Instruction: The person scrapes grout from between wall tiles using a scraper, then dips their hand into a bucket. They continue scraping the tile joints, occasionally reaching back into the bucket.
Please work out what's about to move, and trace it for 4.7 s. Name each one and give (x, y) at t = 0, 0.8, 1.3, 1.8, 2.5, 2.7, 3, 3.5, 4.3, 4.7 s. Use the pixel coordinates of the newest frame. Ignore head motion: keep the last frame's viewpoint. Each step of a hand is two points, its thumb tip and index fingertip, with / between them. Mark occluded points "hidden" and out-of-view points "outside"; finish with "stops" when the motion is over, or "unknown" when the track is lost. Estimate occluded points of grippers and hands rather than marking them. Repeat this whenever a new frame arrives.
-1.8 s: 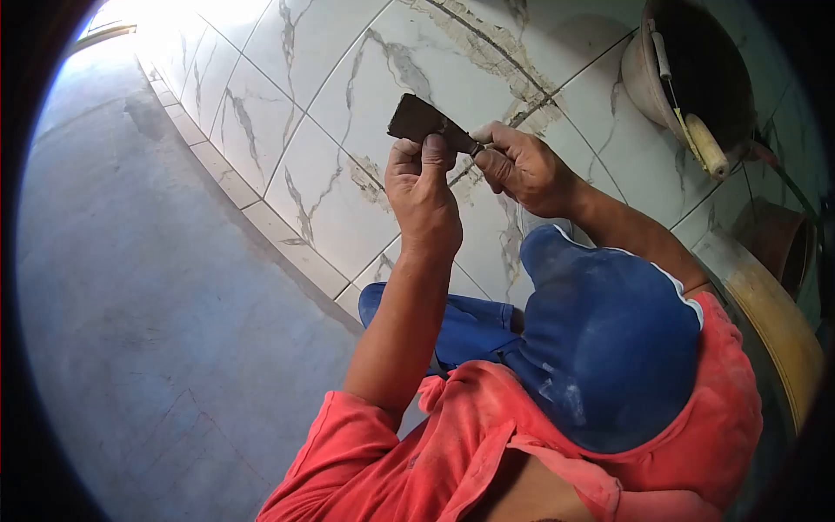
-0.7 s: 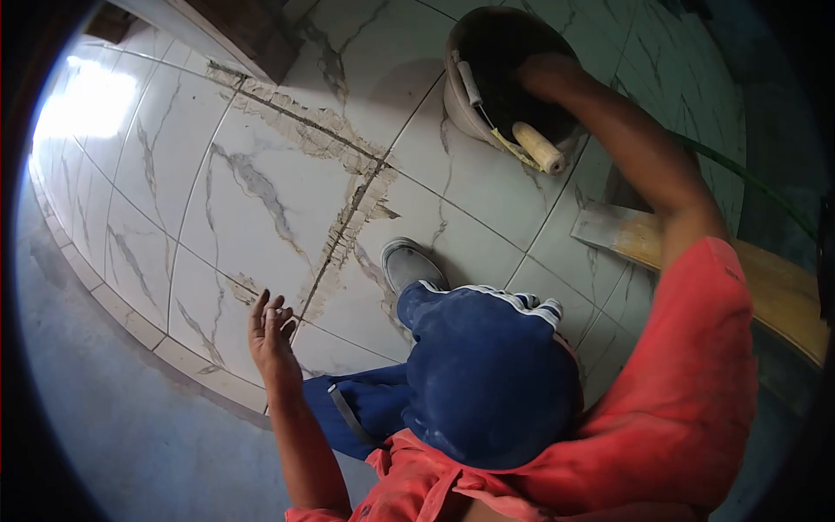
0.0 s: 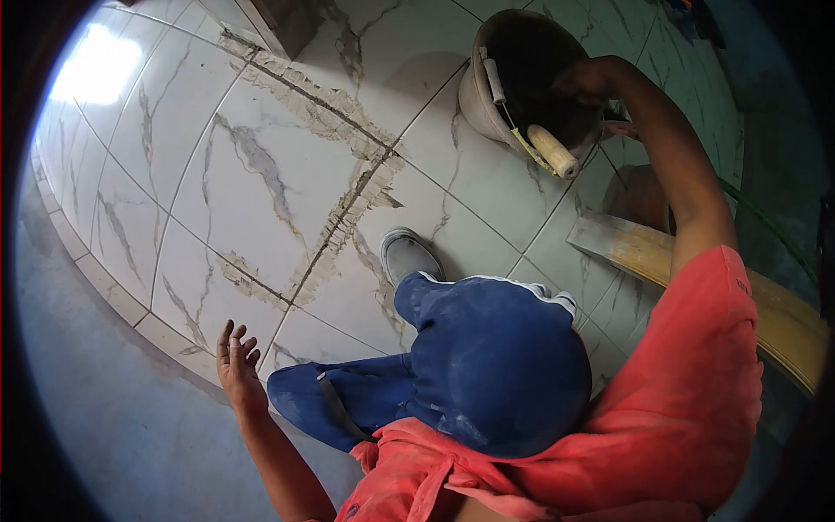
metal scraper with dark handle: hidden (375, 64) (202, 250) (208, 247) (213, 239) (204, 252) (207, 247) (195, 242) (195, 233) (200, 237)
left hand: (232, 340)/(229, 322) (227, 338)/(215, 344) (248, 336)/(245, 361) (248, 336)/(246, 361) unknown
right hand: (558, 90)/(552, 91) (408, 44)/(376, 54) (208, 238)/(203, 248) (215, 234)/(210, 249) (222, 221)/(215, 240) (213, 236)/(206, 252) (212, 235)/(208, 247) (203, 229)/(195, 245) (198, 217)/(196, 227) (207, 226)/(201, 238)

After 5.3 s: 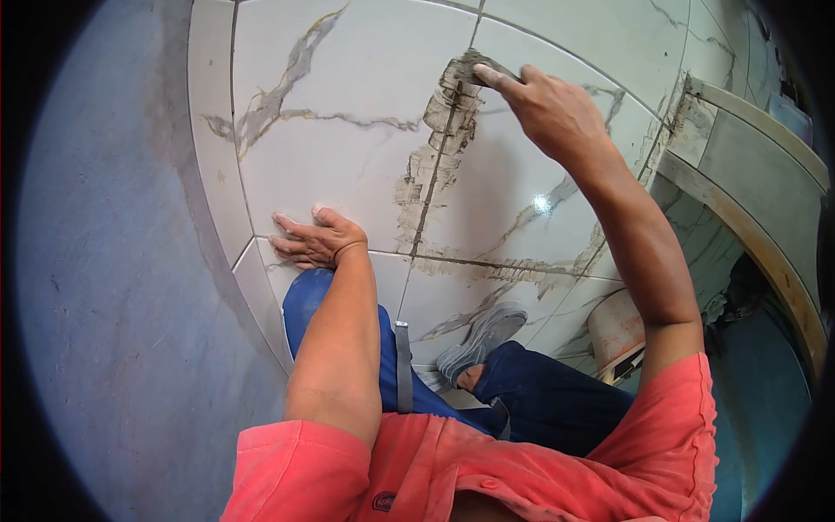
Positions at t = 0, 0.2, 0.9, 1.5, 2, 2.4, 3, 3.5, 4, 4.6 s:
metal scraper with dark handle: (485, 68) (490, 70) (487, 38) (518, 39) (513, 41) (496, 55) (483, 43) (483, 65) (499, 102) (468, 114)
right hand: (526, 91)/(482, 69) (534, 92)/(494, 73) (530, 59)/(490, 37) (552, 55)/(518, 33) (541, 68)/(518, 42) (517, 85)/(499, 56) (506, 62)/(485, 41) (526, 80)/(490, 64) (528, 117)/(502, 98) (507, 135)/(474, 112)

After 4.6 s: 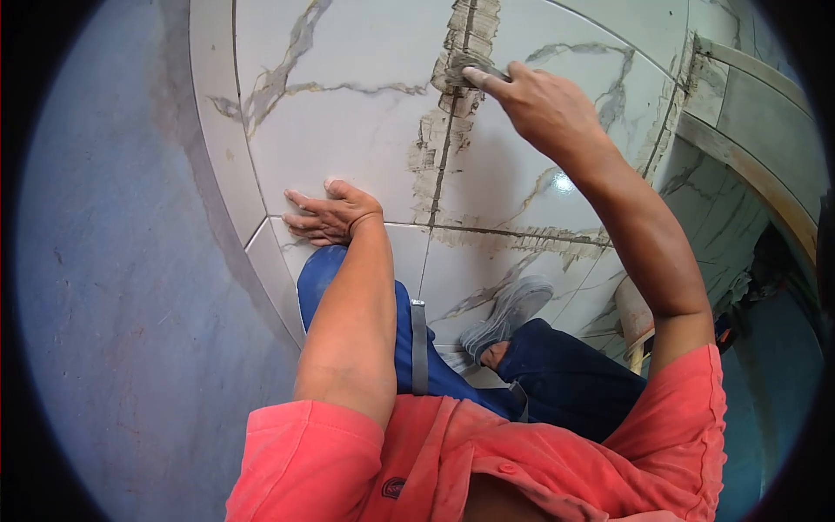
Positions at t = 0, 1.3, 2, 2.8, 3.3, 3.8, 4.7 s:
metal scraper with dark handle: (475, 72) (480, 112) (497, 70) outside (531, 4) (482, 173) (417, 250)
right hand: (517, 90)/(480, 69) (506, 132)/(481, 111) (527, 83)/(495, 70) outside/(540, 1) (558, 8)/(547, 1) (518, 196)/(498, 170) (417, 281)/(427, 247)

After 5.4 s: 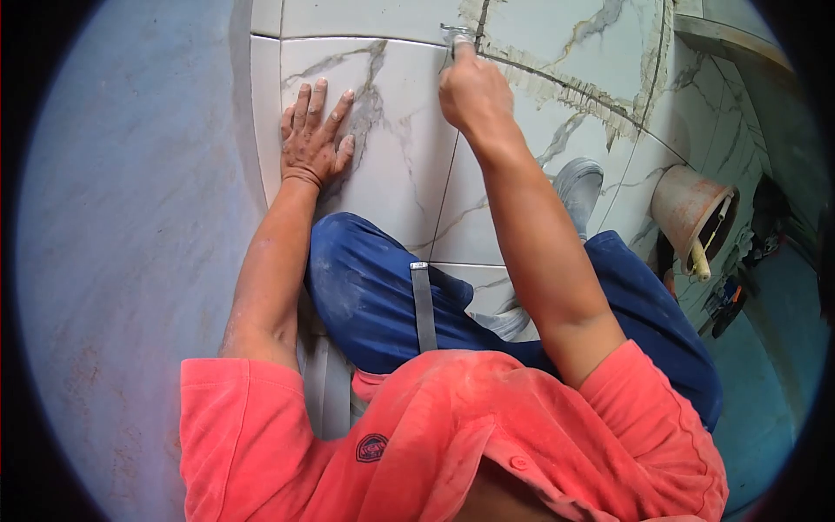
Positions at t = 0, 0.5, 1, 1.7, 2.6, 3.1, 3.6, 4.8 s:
metal scraper with dark handle: (459, 43) (432, 59) (403, 51) (388, 45) (440, 72) (414, 48) (393, 66) (360, 62)
right hand: (463, 83)/(466, 51) (434, 96)/(443, 62) (407, 86)/(420, 49) (389, 78)/(400, 43) (438, 96)/(449, 71) (413, 76)/(424, 50) (396, 90)/(406, 61) (354, 90)/(367, 61)

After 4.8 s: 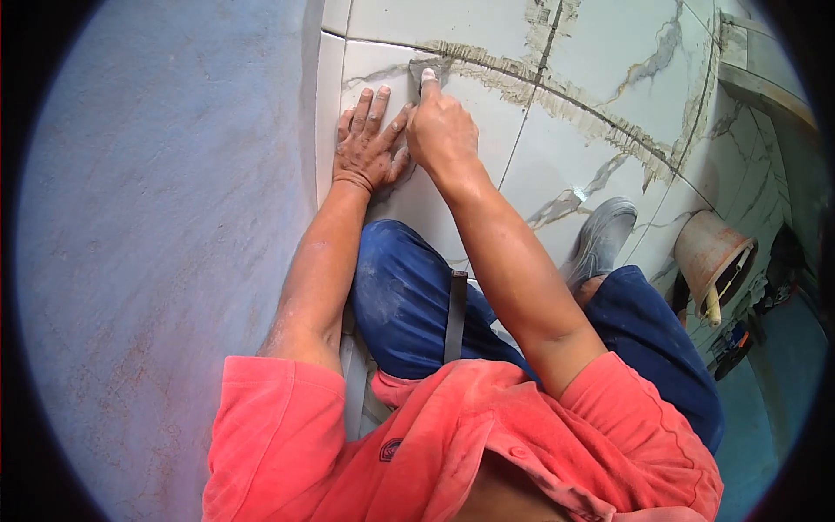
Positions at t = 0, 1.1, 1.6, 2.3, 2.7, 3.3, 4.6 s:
metal scraper with dark handle: (427, 77) (451, 72) (481, 74) (503, 89) (512, 110) (478, 99) (534, 61)
right hand: (419, 105)/(433, 76) (446, 103)/(462, 74) (474, 106)/(485, 79) (500, 115)/(511, 90) (509, 129)/(518, 104) (472, 126)/(485, 100) (528, 92)/(530, 66)

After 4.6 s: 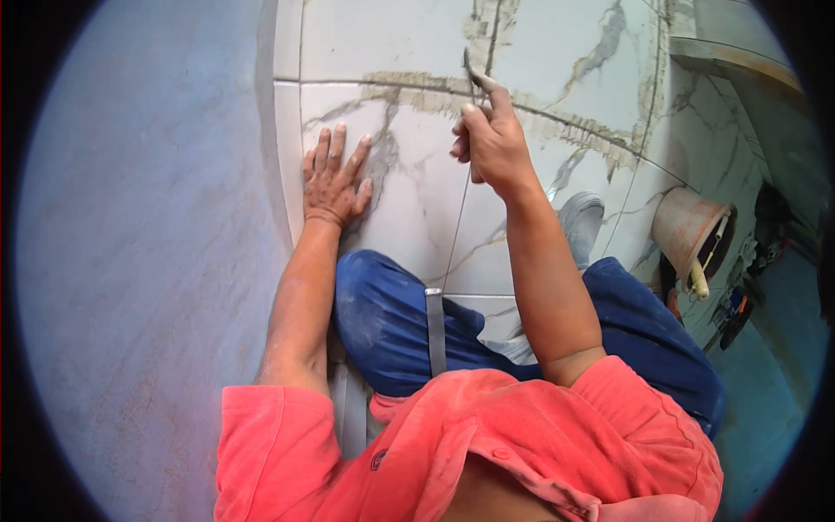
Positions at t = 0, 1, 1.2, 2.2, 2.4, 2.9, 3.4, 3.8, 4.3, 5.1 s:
metal scraper with dark handle: (471, 78) (423, 63) (436, 86) (386, 101) (373, 94) (360, 88) (364, 101) (362, 118) (365, 91) (772, 262)
left hand: (367, 181)/(369, 137) (367, 185)/(367, 139) (367, 184)/(367, 138) (368, 184)/(368, 138) (370, 180)/(366, 139) (365, 177)/(361, 142) (363, 177)/(349, 136) (361, 178)/(349, 136) unknown
right hand: (468, 109)/(469, 84) (418, 75)/(418, 70) (419, 87)/(414, 80) (386, 120)/(387, 93) (362, 119)/(368, 88) (350, 109)/(363, 82) (358, 123)/(368, 92) (355, 138)/(361, 104) (356, 118)/(365, 88) (765, 275)/(771, 250)

